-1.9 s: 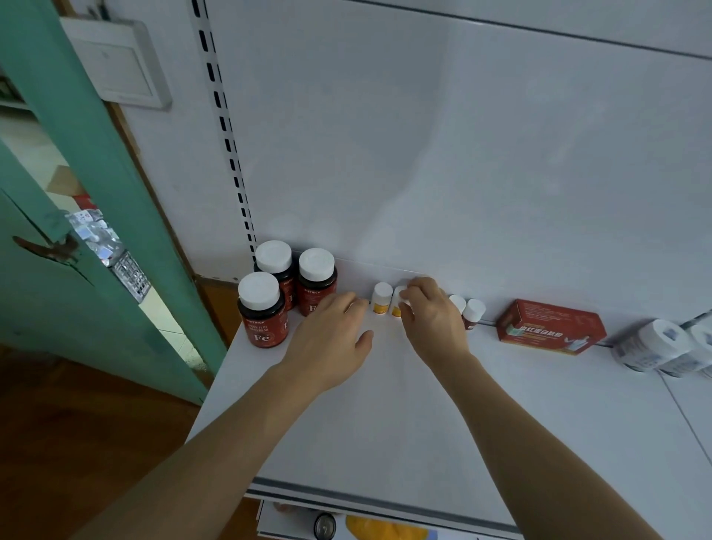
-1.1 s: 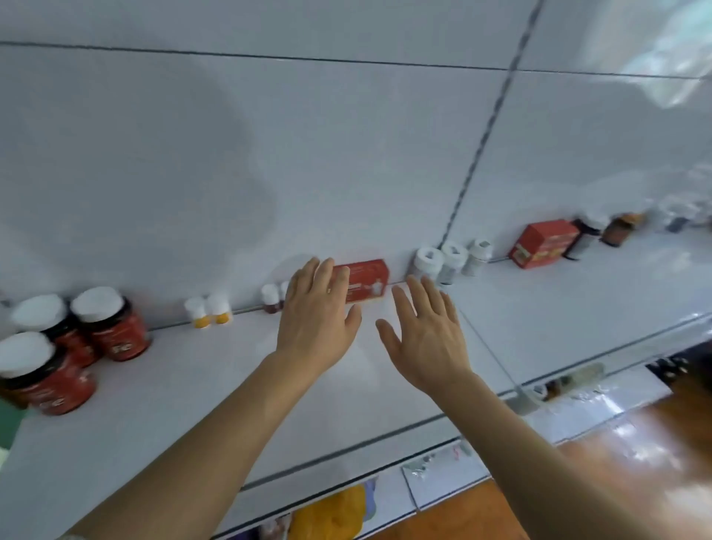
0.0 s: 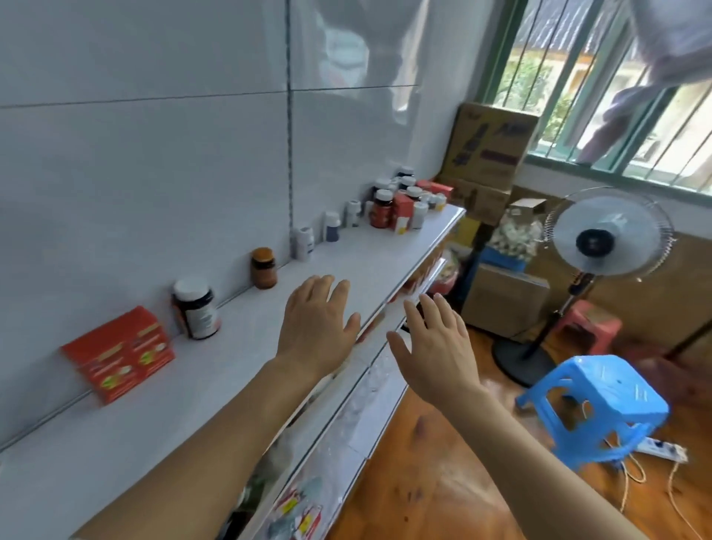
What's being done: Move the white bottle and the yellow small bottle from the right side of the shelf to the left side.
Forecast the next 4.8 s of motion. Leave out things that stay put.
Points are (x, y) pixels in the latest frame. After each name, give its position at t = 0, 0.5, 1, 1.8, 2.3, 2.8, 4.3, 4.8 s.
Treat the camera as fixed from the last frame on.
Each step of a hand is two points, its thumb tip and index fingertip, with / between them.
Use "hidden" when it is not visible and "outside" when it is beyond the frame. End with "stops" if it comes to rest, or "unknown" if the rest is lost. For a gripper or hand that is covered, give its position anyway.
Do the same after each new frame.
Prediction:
small yellow-label bottle: (400, 226) (400, 226) (400, 226) (403, 224) (407, 227) (417, 217) (341, 308) (190, 394)
white bottle: (418, 215) (418, 215) (418, 215) (419, 213) (419, 213) (426, 205) (353, 288) (202, 355)
left hand: (356, 309)/(343, 277) (434, 250)/(421, 233) (425, 220)/(413, 209) (406, 224)/(400, 219) (408, 221)/(402, 221) (417, 207)/(410, 208) (338, 292)/(323, 294) (186, 375)/(158, 385)
right hand: (391, 329)/(408, 297) (461, 262)/(467, 245) (449, 221)/(450, 207) (429, 215)/(419, 206) (422, 212)/(420, 207) (429, 195)/(421, 193) (356, 276)/(341, 268) (207, 344)/(179, 335)

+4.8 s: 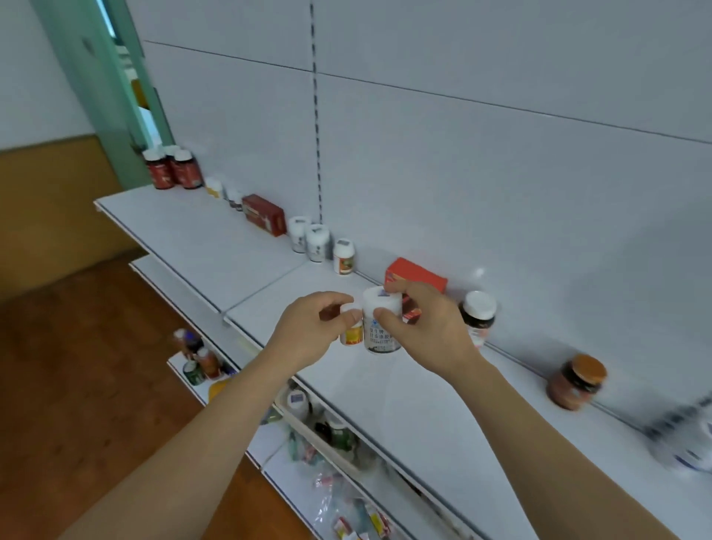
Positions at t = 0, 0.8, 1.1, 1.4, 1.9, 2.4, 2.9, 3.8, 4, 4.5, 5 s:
small yellow-label bottle: (352, 324) (204, 244) (217, 230) (222, 220) (196, 207) (177, 192) (167, 174) (183, 174) (183, 174) (174, 171) (164, 167)
white bottle: (382, 320) (265, 252) (274, 242) (279, 243) (282, 243) stops
left hand: (356, 310)/(352, 300) (220, 242)/(226, 235) (232, 232)/(238, 226) (238, 225)/(245, 220) (217, 215)/(226, 211) (197, 201)/(205, 197) (182, 185)/(189, 182) (199, 189)/(205, 184) (199, 190)/(206, 185) (196, 185)/(202, 175) (209, 218)/(230, 205)
right hand: (380, 313)/(384, 291) (260, 250)/(268, 237) (270, 241)/(278, 230) (274, 244)/(281, 235) (275, 242)/(286, 232) (221, 214)/(238, 202) (193, 202)/(213, 191) (194, 202)/(213, 192) (196, 203)/(214, 193) (194, 202)/(216, 196) (195, 233)/(235, 239)

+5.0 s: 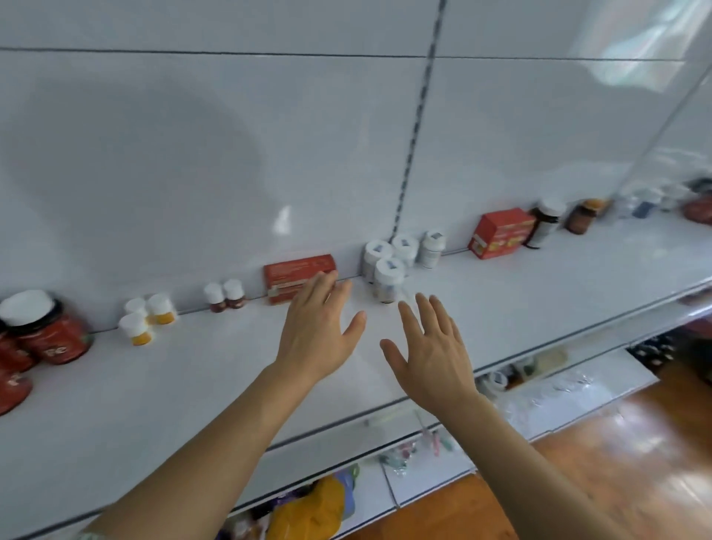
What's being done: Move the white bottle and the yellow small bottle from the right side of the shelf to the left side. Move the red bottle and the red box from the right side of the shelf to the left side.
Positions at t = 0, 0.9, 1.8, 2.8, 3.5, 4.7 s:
red Fe bottle with white cap: (700, 207) (700, 207) (700, 207) (706, 206) outside (695, 263)
left hand: (360, 312)/(345, 282) outside/(709, 249) outside outside outside outside
right hand: (386, 337)/(406, 305) outside outside outside outside outside

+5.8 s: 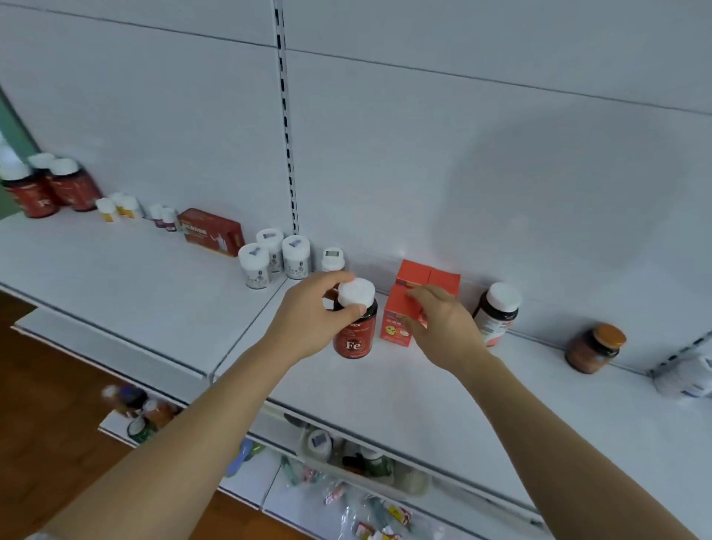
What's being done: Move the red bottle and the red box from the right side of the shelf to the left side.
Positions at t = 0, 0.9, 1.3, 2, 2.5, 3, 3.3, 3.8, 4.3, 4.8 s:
red Fe bottle with white cap: (355, 321) (342, 313) (312, 315) (34, 285) outside outside (0, 178) (2, 182) (3, 181) outside
left hand: (361, 309)/(357, 280) (353, 304)/(350, 274) (324, 302)/(322, 274) (66, 275)/(68, 244) outside/(4, 189) (9, 181)/(23, 177) (22, 182)/(44, 168) (28, 185)/(45, 172) (30, 186)/(44, 171) (49, 192)/(81, 180)
right hand: (403, 318)/(408, 292) (417, 326)/(416, 306) (399, 319)/(408, 292) (133, 293)/(156, 257) (60, 229)/(78, 203) (62, 211)/(81, 193) (45, 212)/(73, 197) (42, 211)/(74, 197) (35, 211)/(76, 203) (63, 232)/(110, 223)

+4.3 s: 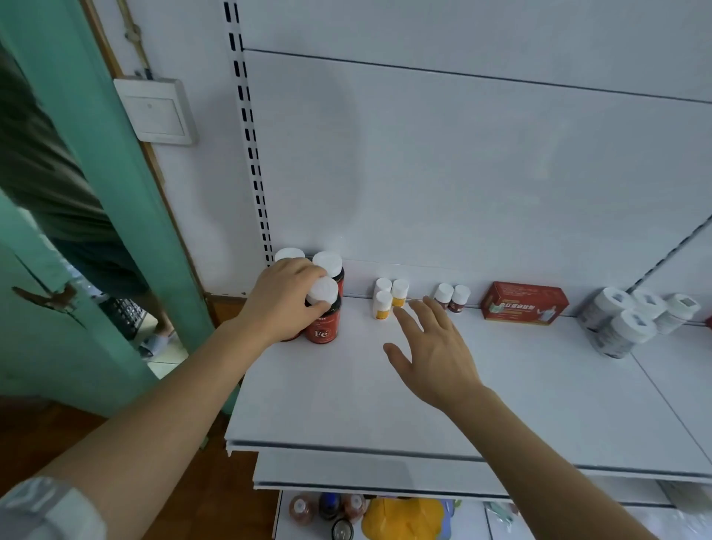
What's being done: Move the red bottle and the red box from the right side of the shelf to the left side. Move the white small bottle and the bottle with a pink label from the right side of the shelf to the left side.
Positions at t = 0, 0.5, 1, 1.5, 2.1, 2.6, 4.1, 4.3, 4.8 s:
left hand: (324, 305)/(321, 278) (476, 321)/(460, 289) outside outside outside outside outside outside outside
right hand: (390, 342)/(401, 314) (520, 369)/(547, 339) outside outside outside outside outside outside outside

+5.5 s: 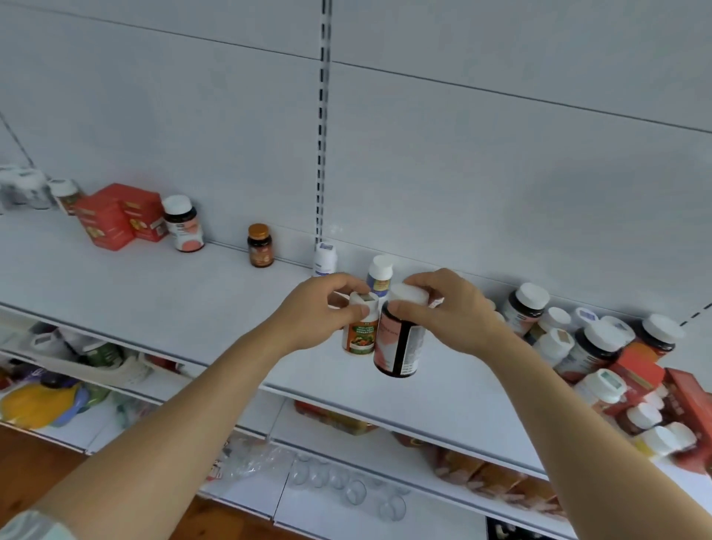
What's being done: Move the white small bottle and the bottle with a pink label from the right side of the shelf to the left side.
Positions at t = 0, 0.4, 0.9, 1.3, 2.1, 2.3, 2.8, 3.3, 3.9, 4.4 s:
small white bottle with green and orange label: (360, 326) (290, 325) (255, 278) (212, 263) (146, 247) (141, 241) (130, 230) (116, 222) (128, 221) (124, 214)
dark bottle with pink label: (400, 333) (327, 329) (291, 284) (244, 264) (172, 254) (162, 241) (176, 234) (193, 230) (201, 228) (193, 223)
left hand: (367, 305)/(370, 291) (296, 306)/(300, 290) (258, 261)/(263, 248) (215, 248)/(221, 235) (151, 233)/(159, 221) (145, 227)/(156, 214) (133, 218)/(143, 206) (123, 213)/(131, 202) (134, 213)/(144, 200) (128, 206)/(137, 193)
right hand: (394, 303)/(403, 287) (310, 289)/(327, 272) (298, 266)/(287, 243) (258, 255)/(242, 242) (200, 240)/(169, 231) (174, 232)/(162, 225) (191, 224)/(175, 207) (203, 219)/(202, 201) (213, 220)/(205, 203) (196, 221)/(200, 203)

